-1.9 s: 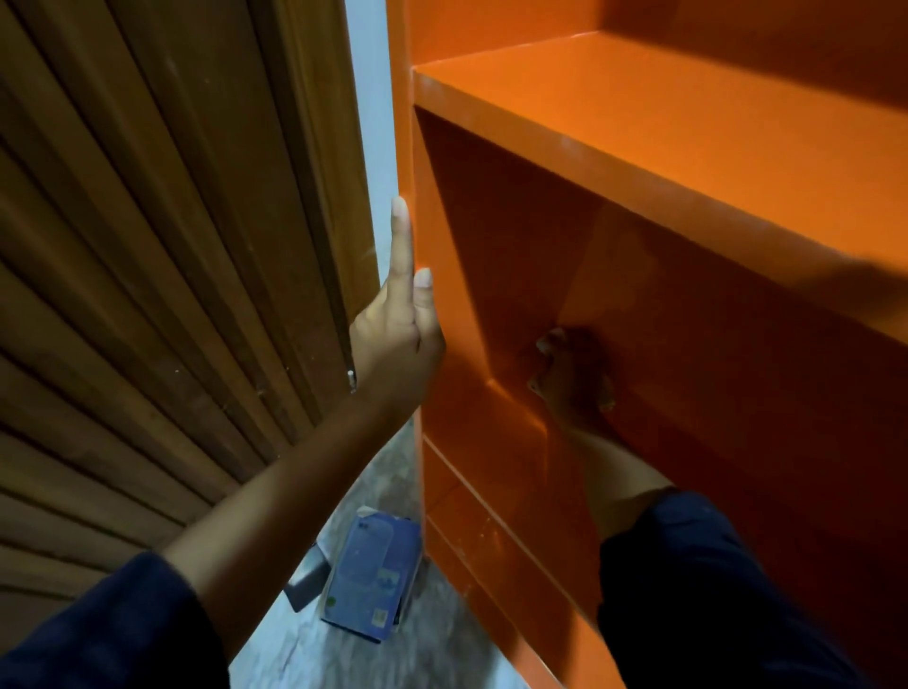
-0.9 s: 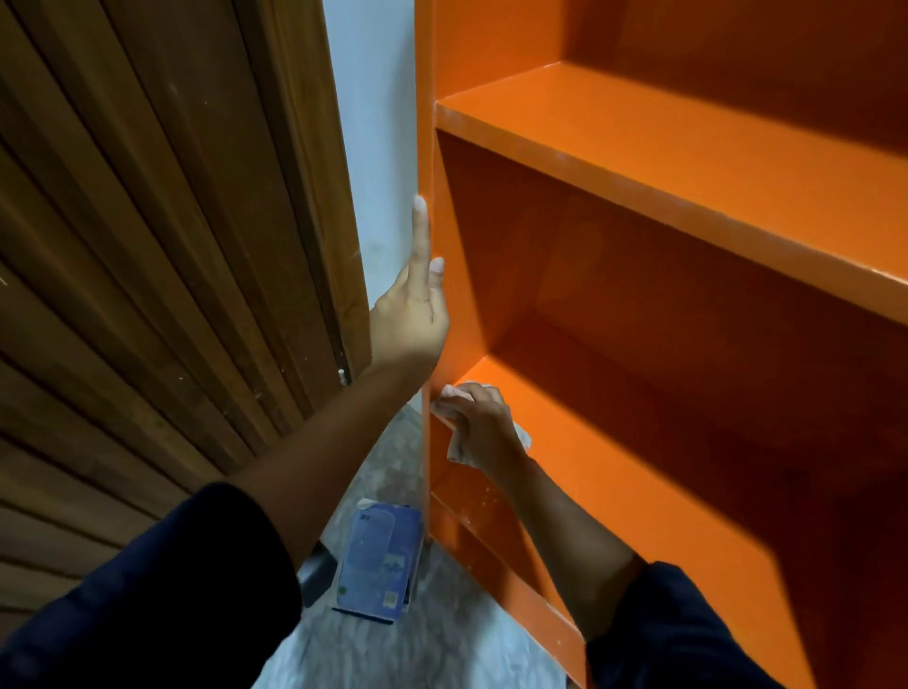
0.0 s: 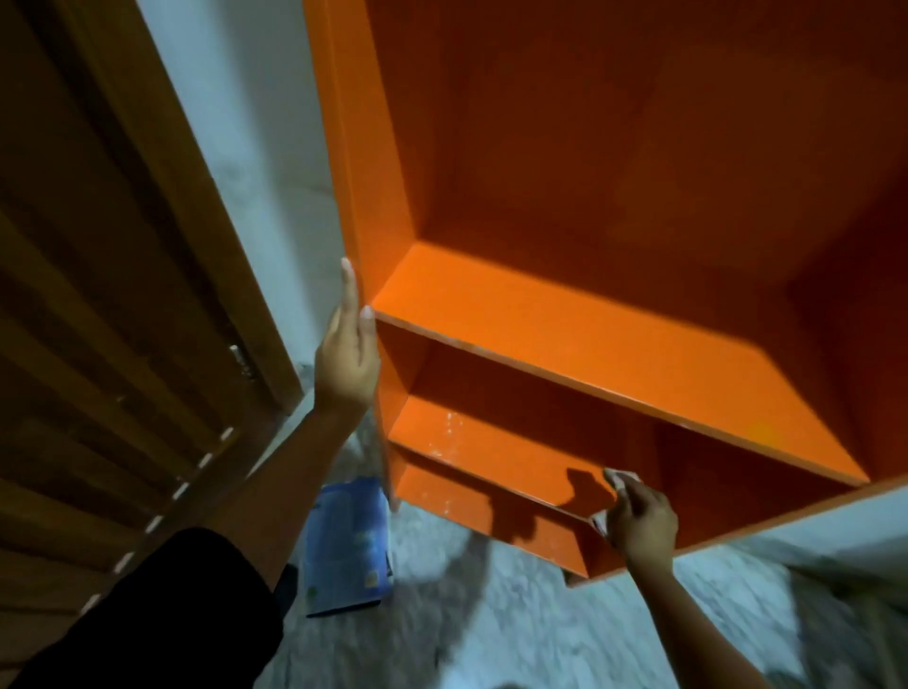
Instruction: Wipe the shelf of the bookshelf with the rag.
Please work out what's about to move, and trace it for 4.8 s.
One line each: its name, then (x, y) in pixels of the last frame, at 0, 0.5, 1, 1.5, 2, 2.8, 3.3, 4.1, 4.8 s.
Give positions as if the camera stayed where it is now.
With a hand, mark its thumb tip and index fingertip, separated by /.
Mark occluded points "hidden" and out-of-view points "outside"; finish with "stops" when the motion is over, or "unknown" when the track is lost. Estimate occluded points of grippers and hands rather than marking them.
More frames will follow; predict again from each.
pale cloth rag: (614, 500) (637, 470) (544, 398) (499, 375) (469, 375) (476, 430) (477, 439) (434, 460) (601, 510)
left hand: (369, 306)/(341, 258) (381, 365)/(349, 335) (380, 371)/(348, 338) (382, 377)/(347, 341) (388, 374)/(353, 340) (384, 383)/(359, 349) (383, 384)/(356, 351) (383, 391)/(358, 365) (381, 429)/(365, 405)
right hand: (623, 491)/(610, 477) (607, 451)/(626, 430) (527, 386)/(523, 367) (480, 366)/(474, 350) (456, 375)/(441, 359) (464, 423)/(446, 416) (462, 426)/(455, 405) (411, 450)/(400, 440) (609, 495)/(603, 477)

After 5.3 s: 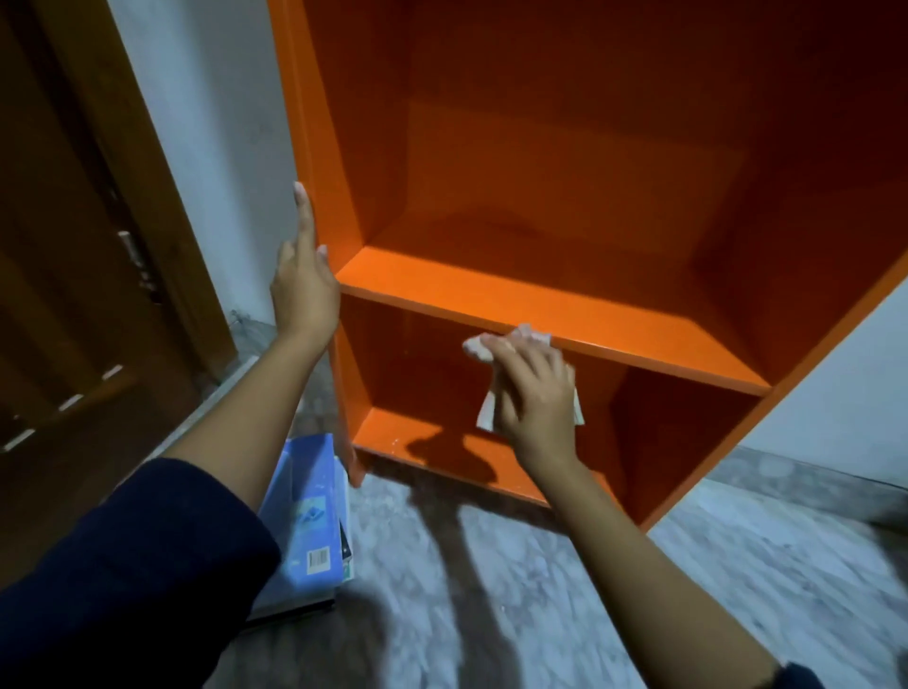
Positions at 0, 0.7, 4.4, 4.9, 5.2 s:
pale cloth rag: (514, 376) (592, 503) (409, 430) (397, 441) (486, 461)
left hand: (320, 241)/(286, 182) (334, 319)/(301, 293) unknown
right hand: (503, 365)/(485, 339) (564, 469)/(580, 475) (383, 420)/(372, 409) (366, 448)/(358, 457) (481, 434)/(469, 437)

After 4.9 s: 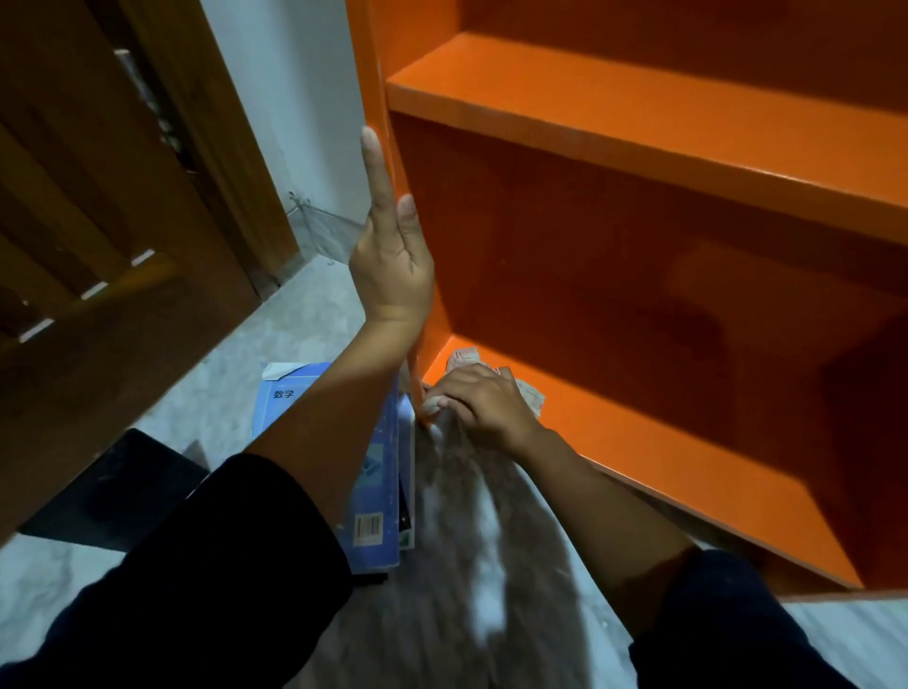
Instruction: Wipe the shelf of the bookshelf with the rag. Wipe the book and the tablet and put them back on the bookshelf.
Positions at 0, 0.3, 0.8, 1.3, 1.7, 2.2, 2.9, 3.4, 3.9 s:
pale cloth rag: (482, 389) (620, 442) (731, 506) (598, 428) (524, 391) (480, 386) (545, 449) (410, 498) (395, 517)
left hand: (410, 197)/(377, 136) (407, 198)/(351, 138) (414, 199)/(353, 146) (412, 199)/(353, 148) (413, 201)/(355, 141) (412, 203)/(359, 146) (404, 225)/(356, 146) (274, 472)/(268, 460) (282, 506)/(258, 465)
right hand: (438, 395)/(427, 403) (616, 400)/(594, 400) (702, 454)/(690, 450) (565, 383)/(558, 378) (485, 357)/(478, 349) (445, 375)/(430, 373) (508, 429)/(494, 437) (409, 472)/(398, 476) (387, 487)/(381, 486)

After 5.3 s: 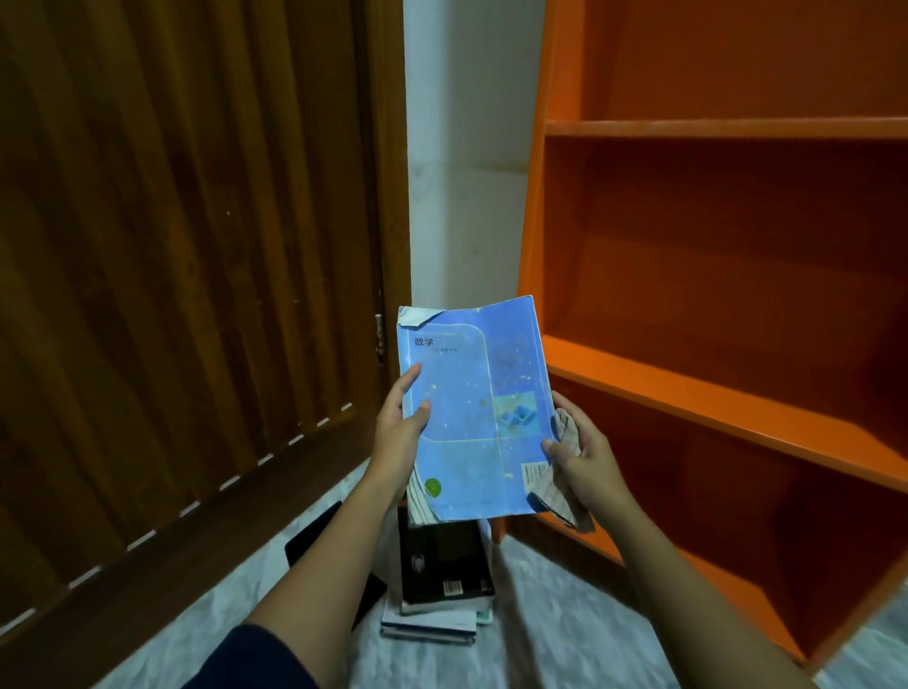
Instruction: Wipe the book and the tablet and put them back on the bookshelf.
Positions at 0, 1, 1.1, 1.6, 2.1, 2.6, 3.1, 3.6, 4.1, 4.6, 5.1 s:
pale cloth rag: (562, 472) (484, 390) (493, 371) (502, 387) (514, 434) (539, 482) (579, 486) (534, 481) (544, 466) (542, 379) (520, 389)
blue math textbook: (475, 409) (487, 448) (491, 448) (498, 446) (484, 419) (486, 405) (494, 428) (481, 471) (465, 466) (479, 448) (504, 424)
left hand: (427, 397)/(421, 362) (465, 379)/(458, 334) (464, 380)/(458, 335) (478, 384)/(474, 343) (459, 370)/(446, 333) (446, 359)/(437, 321) (427, 392)/(417, 353) (507, 390)/(452, 346) (421, 386)/(415, 352) (465, 348)/(468, 309) (467, 333)/(463, 299)
right hand: (546, 440)/(547, 394) (473, 377)/(474, 343) (490, 351)/(488, 320) (511, 359)/(498, 345) (511, 406)/(501, 391) (542, 461)/(545, 436) (551, 458)/(575, 409) (529, 500)/(521, 427) (534, 443)/(562, 404) (537, 352)/(534, 331) (508, 374)/(510, 336)

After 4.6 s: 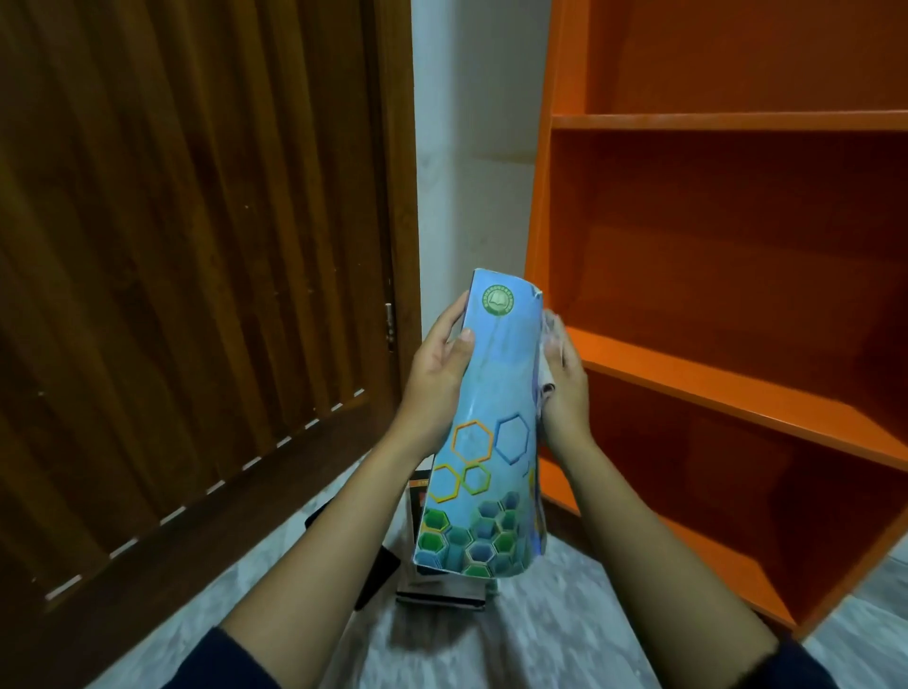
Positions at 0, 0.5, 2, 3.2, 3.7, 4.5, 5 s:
pale cloth rag: (548, 362) (527, 370) (630, 306) (563, 309) (574, 307) (504, 555) (499, 577)
blue math textbook: (490, 423) (512, 403) (584, 274) (565, 257) stops
black paperback book: (420, 504) (420, 504) (420, 504) (420, 504) (420, 504) (457, 498) (453, 506)
left hand: (476, 332)/(479, 297) (478, 319)/(474, 287) (535, 220)/(524, 185) (548, 227)/(537, 197) (550, 225)/(539, 189) (434, 527)/(421, 522) (439, 547)/(419, 516)
right hand: (543, 336)/(540, 316) (516, 357)/(518, 321) (622, 272)/(640, 238) (572, 276)/(580, 258) (580, 276)/(589, 255) (501, 525)/(495, 506) (486, 548)/(487, 527)

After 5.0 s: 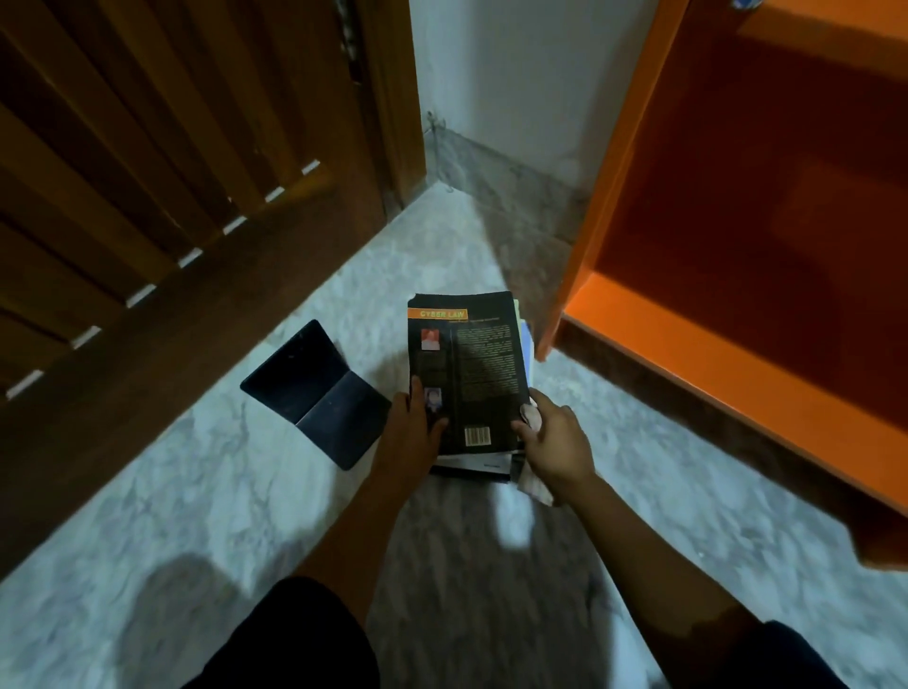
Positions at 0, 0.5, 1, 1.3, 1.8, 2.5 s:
pale cloth rag: (532, 455) (566, 445) (723, 492) (745, 382) (890, 279) (891, 144)
black paperback book: (467, 372) (464, 328) (511, 323) (669, 413) (744, 432) (883, 472)
left hand: (446, 415)/(416, 370) (433, 392)/(397, 325) (414, 274)/(402, 169) (617, 329)/(655, 152) unknown
right hand: (515, 417)/(517, 386) (549, 400)/(556, 340) (702, 401)/(719, 319) (792, 204)/(850, 253) outside outside

